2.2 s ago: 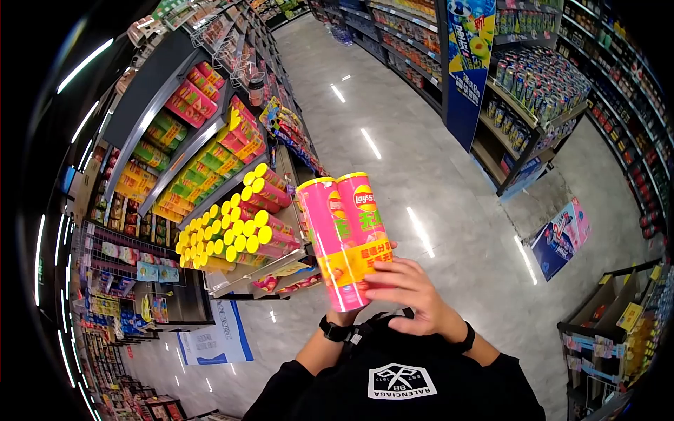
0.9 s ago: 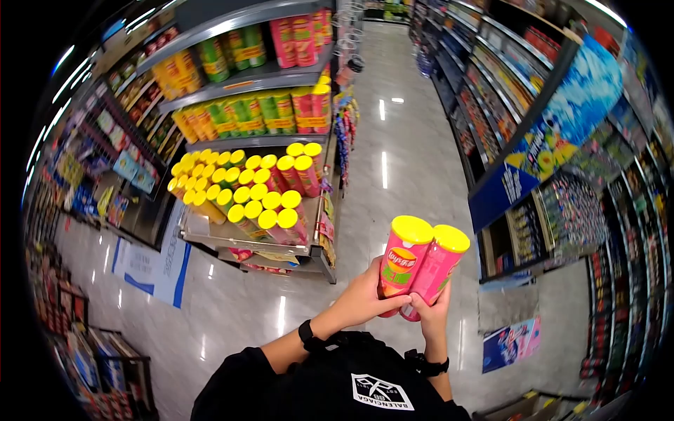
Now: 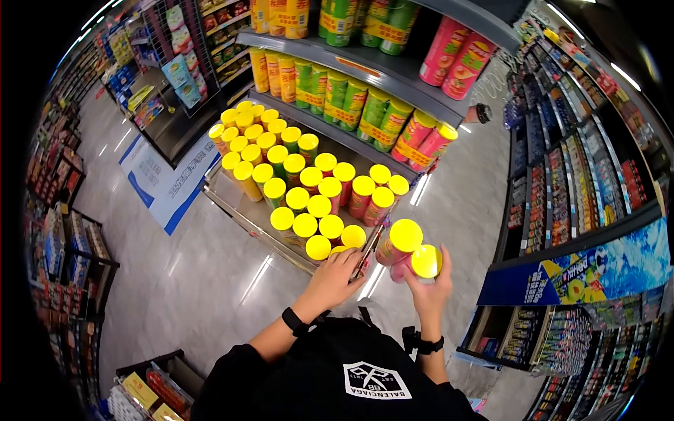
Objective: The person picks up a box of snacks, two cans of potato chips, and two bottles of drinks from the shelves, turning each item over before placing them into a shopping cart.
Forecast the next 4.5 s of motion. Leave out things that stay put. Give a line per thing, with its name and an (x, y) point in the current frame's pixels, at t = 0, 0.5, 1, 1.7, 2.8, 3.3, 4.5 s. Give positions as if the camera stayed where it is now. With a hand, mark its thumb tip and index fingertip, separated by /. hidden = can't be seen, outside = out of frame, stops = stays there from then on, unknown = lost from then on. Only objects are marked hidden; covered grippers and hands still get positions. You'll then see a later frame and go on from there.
pink twin-pack of chip cans: (409, 255) (367, 210) (350, 215) stops
pink twin-pack of chip cans: (370, 202) (370, 202) (370, 202) (368, 196) (412, 220) (383, 306) (431, 359)
left hand: (364, 279)/(361, 254) (359, 273)/(347, 251) (364, 283)/(343, 263) (367, 279)/(346, 260) (279, 306)/(272, 283) (370, 338)/(370, 303) (428, 396)/(444, 381)
right hand: (406, 268)/(439, 248) (370, 221)/(387, 200) (361, 223)/(365, 203) (385, 214)/(389, 185) (404, 233)/(431, 215) (430, 305)/(424, 291) outside

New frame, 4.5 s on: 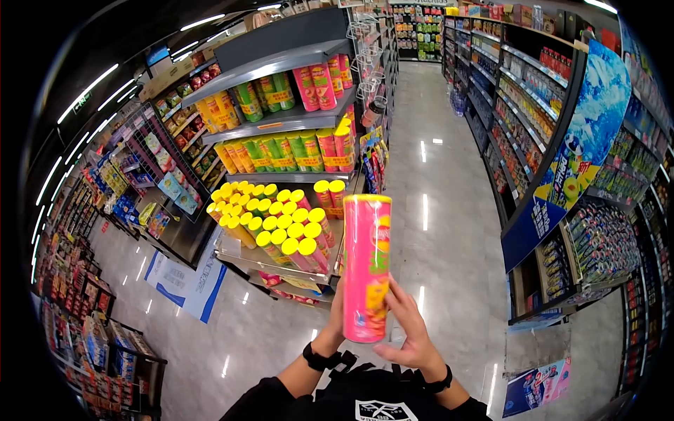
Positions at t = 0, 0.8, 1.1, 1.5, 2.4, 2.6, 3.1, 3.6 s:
pink twin-pack of chip cans: (366, 267) (415, 249) (411, 253) (387, 263) (396, 302) (385, 295) (353, 239) (332, 194)
left hand: (352, 282)/(374, 273) (414, 271)/(432, 263) (387, 261)/(405, 251) (361, 270)/(380, 262) (375, 359)/(366, 325) (368, 350)/(360, 321) (345, 264)/(329, 245) (320, 233)/(315, 216)
right hand: (373, 346)/(382, 295) (418, 318)/(434, 281) (427, 301)/(440, 274) (409, 305)/(416, 287) (396, 319)/(378, 323) (386, 318)/(369, 325) (363, 251)/(375, 239) (335, 202)/(347, 178)

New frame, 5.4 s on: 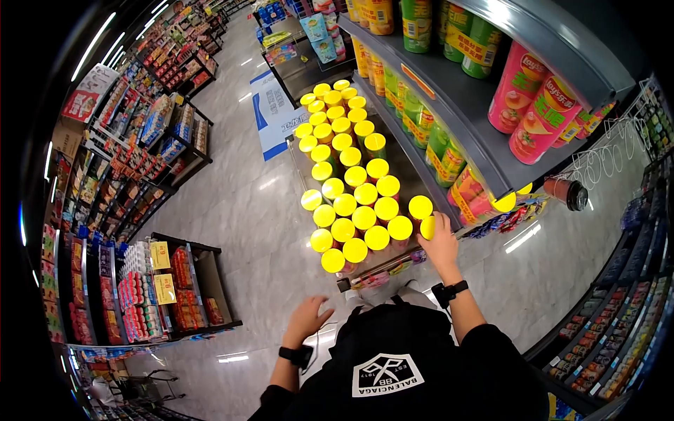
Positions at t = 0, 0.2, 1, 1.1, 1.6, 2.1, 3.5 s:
pink twin-pack of chip cans: (424, 218) (424, 218) (431, 218) (436, 219) (374, 268) (328, 270) (440, 201)
left hand: (333, 314)/(326, 303) (319, 368)/(314, 369) (312, 372)/(313, 375) (308, 370)/(310, 372) (277, 290)/(281, 286) (292, 281)/(304, 255) (357, 285)/(354, 265)
right hand: (422, 235)/(436, 213) (419, 236)/(434, 214) (413, 234)/(438, 220) (418, 232)/(447, 223) (384, 257)/(400, 245) (325, 285)/(339, 248) (433, 215)/(464, 197)

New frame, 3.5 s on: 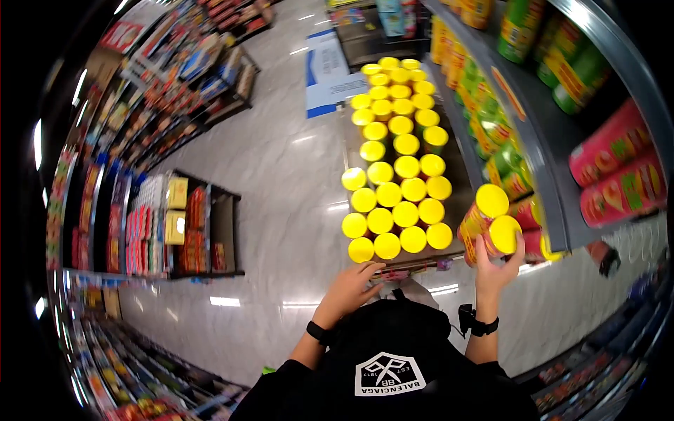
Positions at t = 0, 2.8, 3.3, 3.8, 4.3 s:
shopping cart with green corners: hidden (171, 411) (168, 395) (166, 383) (174, 391)
left hand: (382, 287)/(384, 266) (225, 345)/(222, 362) unknown
right hand: (481, 240)/(517, 232) (200, 312)/(191, 306) unknown

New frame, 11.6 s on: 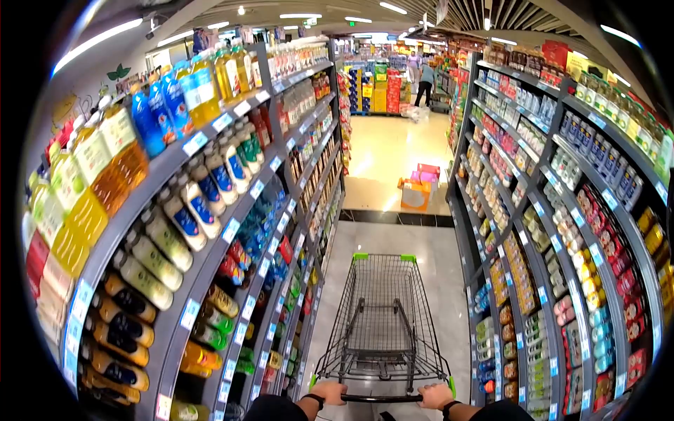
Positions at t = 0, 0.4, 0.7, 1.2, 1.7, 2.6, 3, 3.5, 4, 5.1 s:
shopping cart with green corners: (383, 321) (384, 271) (381, 242) (371, 193) (366, 173) (375, 166) (373, 157) (367, 156) (375, 159) (367, 172)
left hand: (345, 403)/(342, 395) (352, 350)/(350, 345) (354, 308)/(352, 304) (351, 236)/(348, 235) (354, 196)/(350, 193) (386, 194)/(378, 190) (384, 179)/(375, 175) (387, 181)/(381, 182) (390, 181)/(383, 182) (378, 196)/(371, 200)
right hand: (417, 403)/(423, 395) (421, 347)/(424, 341) (418, 304)/(421, 301) (399, 237)/(402, 235) (390, 209)/(390, 198) (399, 196)/(392, 192) (395, 192)/(388, 188) (396, 178)/(392, 180) (415, 164)/(412, 165) (422, 159)/(420, 161)

